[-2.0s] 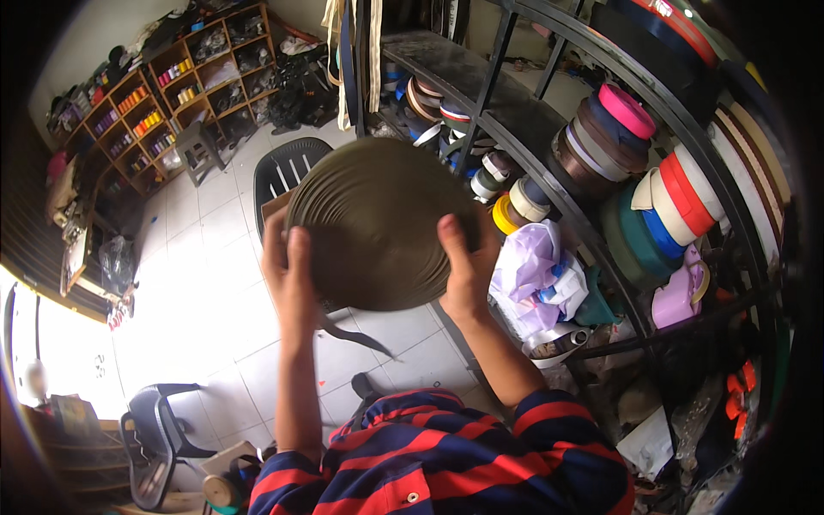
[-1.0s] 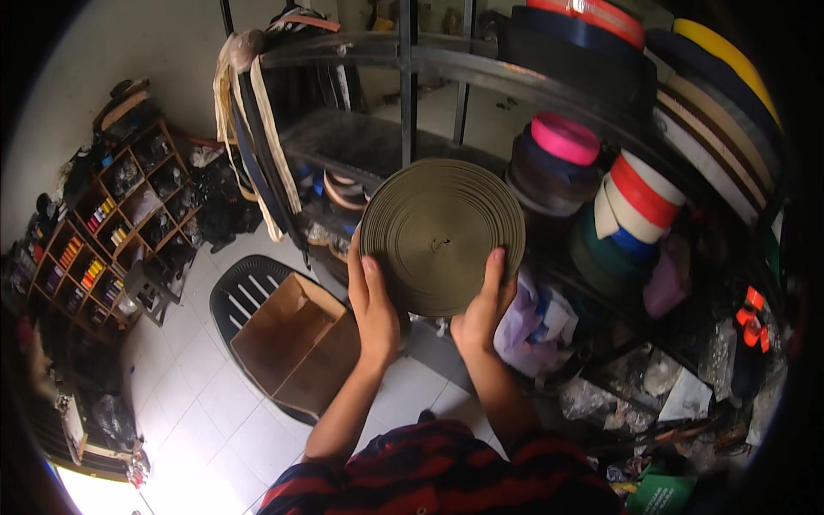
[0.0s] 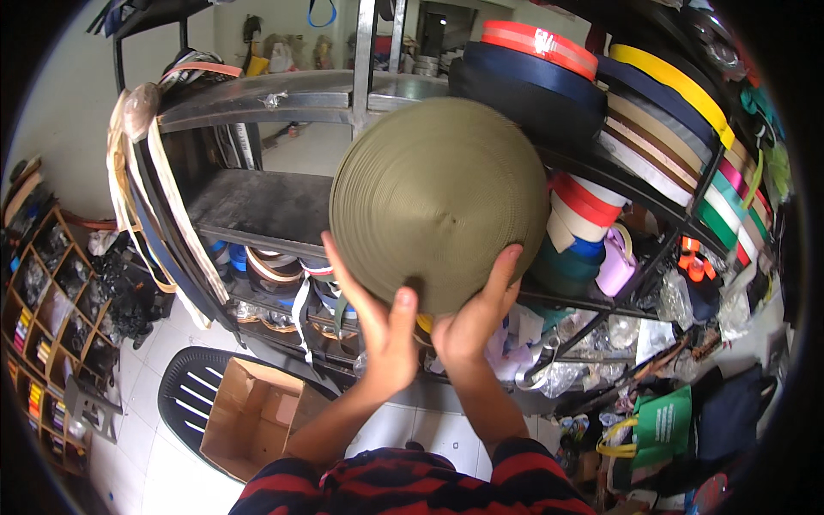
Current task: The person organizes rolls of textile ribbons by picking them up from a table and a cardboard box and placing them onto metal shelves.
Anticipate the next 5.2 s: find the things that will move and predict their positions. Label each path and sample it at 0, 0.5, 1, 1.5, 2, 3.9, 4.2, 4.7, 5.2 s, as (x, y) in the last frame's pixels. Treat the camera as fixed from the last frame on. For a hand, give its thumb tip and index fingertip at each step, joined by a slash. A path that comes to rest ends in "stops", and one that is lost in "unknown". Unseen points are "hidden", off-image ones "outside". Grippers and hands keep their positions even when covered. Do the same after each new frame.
large olive green webbing roll: (439, 206) (387, 220) (383, 208) (414, 183) (461, 145) (537, 44) (537, 49) (554, 58) (554, 58)
red ribbon roll with silver stripe: (541, 46) (541, 46) (541, 46) (541, 46) (541, 46) (612, 48) (601, 37) (535, 26) hidden
left hand: (406, 283)/(322, 233) (335, 230)/(309, 163) (324, 203)/(304, 163) (354, 177)/(326, 137) (396, 164)/(329, 142) outside/(510, 4) outside/(493, 9) (541, 49)/(484, 30) (547, 32)/(506, 16)
right hand: (515, 253)/(506, 227) (494, 201)/(485, 186) (489, 231)/(502, 192) (509, 227)/(515, 191) (537, 172)/(531, 155) (601, 47)/(628, 31) (576, 23)/(593, 20) (554, 20)/(560, 21) (581, 25)/(583, 16)

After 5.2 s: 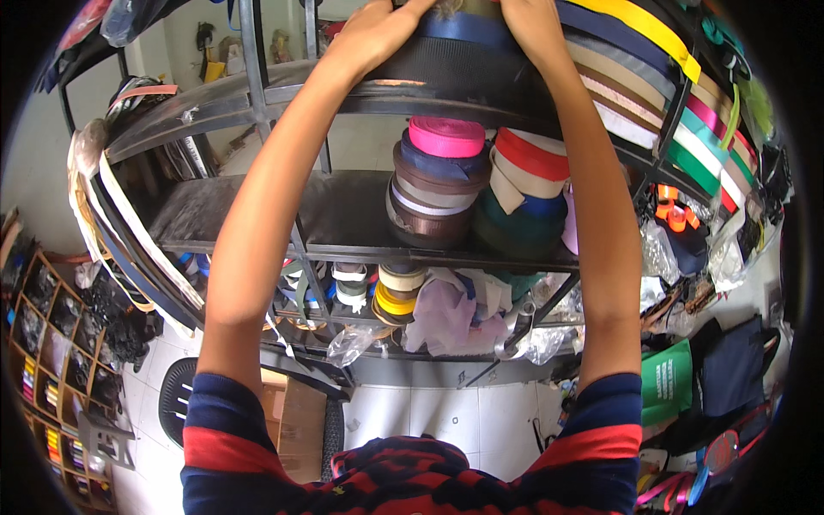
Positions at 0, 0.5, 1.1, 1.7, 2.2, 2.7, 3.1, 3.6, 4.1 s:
left hand: outside (483, 377)/(496, 353) (564, 509)/(565, 505) (621, 511)/(618, 514) outside unknown
right hand: outside (553, 427)/(556, 412) outside outside outside unknown

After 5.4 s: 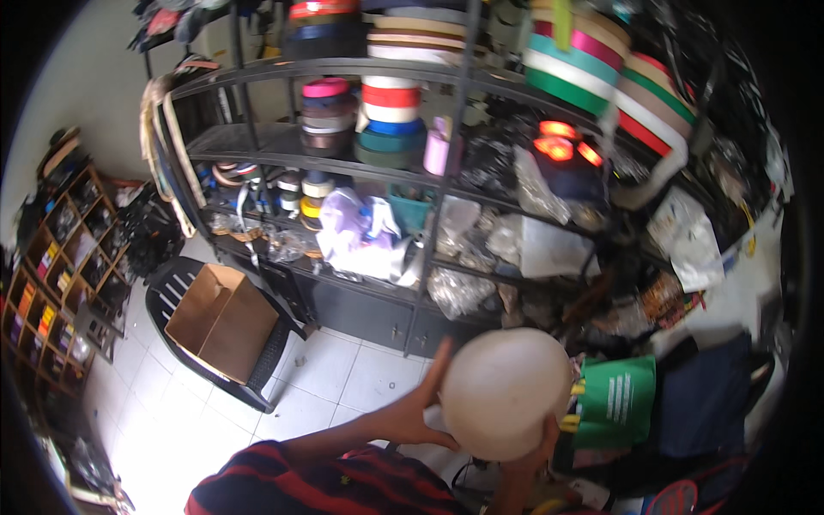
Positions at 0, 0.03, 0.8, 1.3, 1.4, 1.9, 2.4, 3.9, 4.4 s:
large white webbing roll: (506, 393) (493, 373) (287, 24) outside outside outside hidden hidden hidden
left hand: (460, 446)/(456, 342) (450, 429)/(439, 326) (238, 42)/(244, 30) outside outside outside outside outside outside
right hand: (555, 418)/(536, 395) (548, 397)/(528, 374) (302, 29)/(337, 4) outside outside outside outside outside unknown

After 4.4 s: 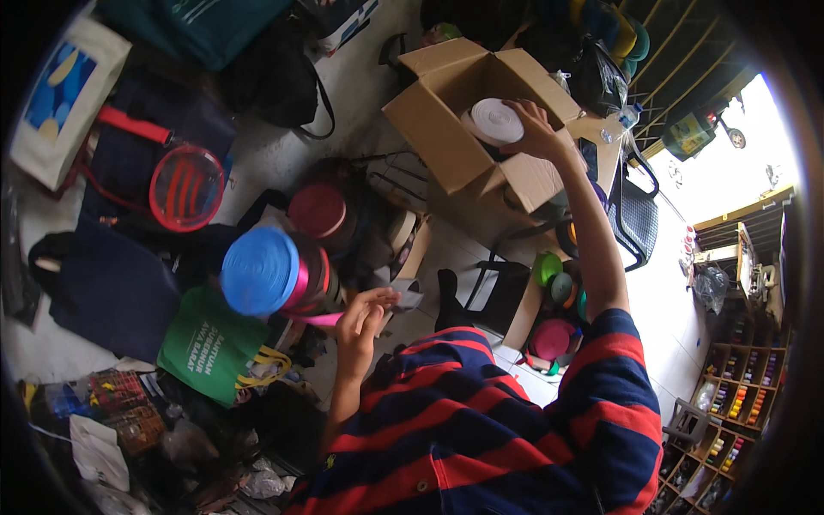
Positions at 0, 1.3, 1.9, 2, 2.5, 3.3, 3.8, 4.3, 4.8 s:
small lavender-white webbing roll: (496, 122) (491, 5) (377, 311) (334, 417) outside outside outside outside hidden
left hand: (377, 304)/(386, 288) (445, 140)/(446, 131) (414, 306)/(348, 250) (338, 383)/(293, 350) outside outside outside outside unknown
right hand: (507, 152)/(504, 100) (486, 19)/outside (443, 285)/(344, 259) (354, 351)/(319, 326) outside outside outside outside unknown

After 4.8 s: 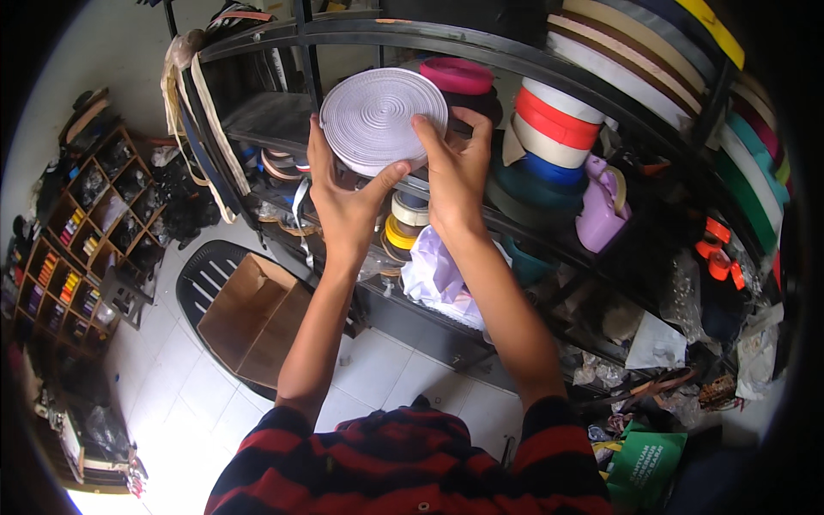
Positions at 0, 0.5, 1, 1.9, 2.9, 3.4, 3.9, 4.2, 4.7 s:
small lavender-white webbing roll: (384, 120) (352, 131) (315, 158) (348, 162) (341, 168) (341, 142) (370, 99) (375, 80) (412, 64)
left hand: (408, 166)/(319, 122) (297, 173)/(297, 164) (251, 132)/(270, 113) (320, 213)/(316, 190) (317, 192)/(298, 184) (317, 188)/(303, 148) (350, 125)/(333, 90) (348, 100)/(341, 76) (383, 69)/(390, 54)
right hand: (419, 120)/(455, 108) (395, 135)/(414, 123) (355, 143)/(367, 118) (404, 159)/(414, 142) (400, 170)/(409, 152) (405, 155)/(421, 135) (424, 125)/(442, 96) (436, 115)/(449, 87) (455, 100)/(468, 73)

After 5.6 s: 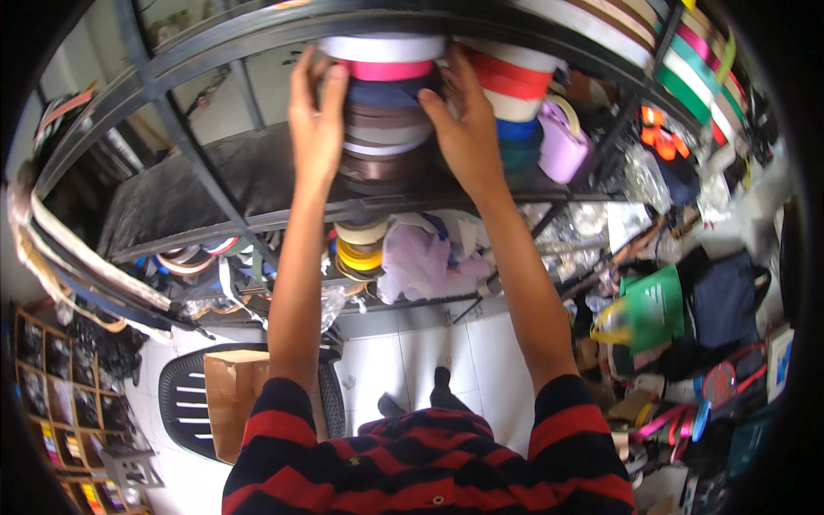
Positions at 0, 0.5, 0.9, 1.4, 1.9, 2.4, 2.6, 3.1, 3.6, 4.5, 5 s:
left hand: (328, 68)/(313, 50) (514, 342)/(520, 328) (614, 398)/(615, 395) (649, 434)/(648, 436) (652, 470)/(648, 472) outside outside outside outside unknown
right hand: (415, 97)/(446, 50) (567, 389)/(580, 367) (600, 457)/(607, 451) (622, 484)/(623, 482) outside outside outside outside outside unknown

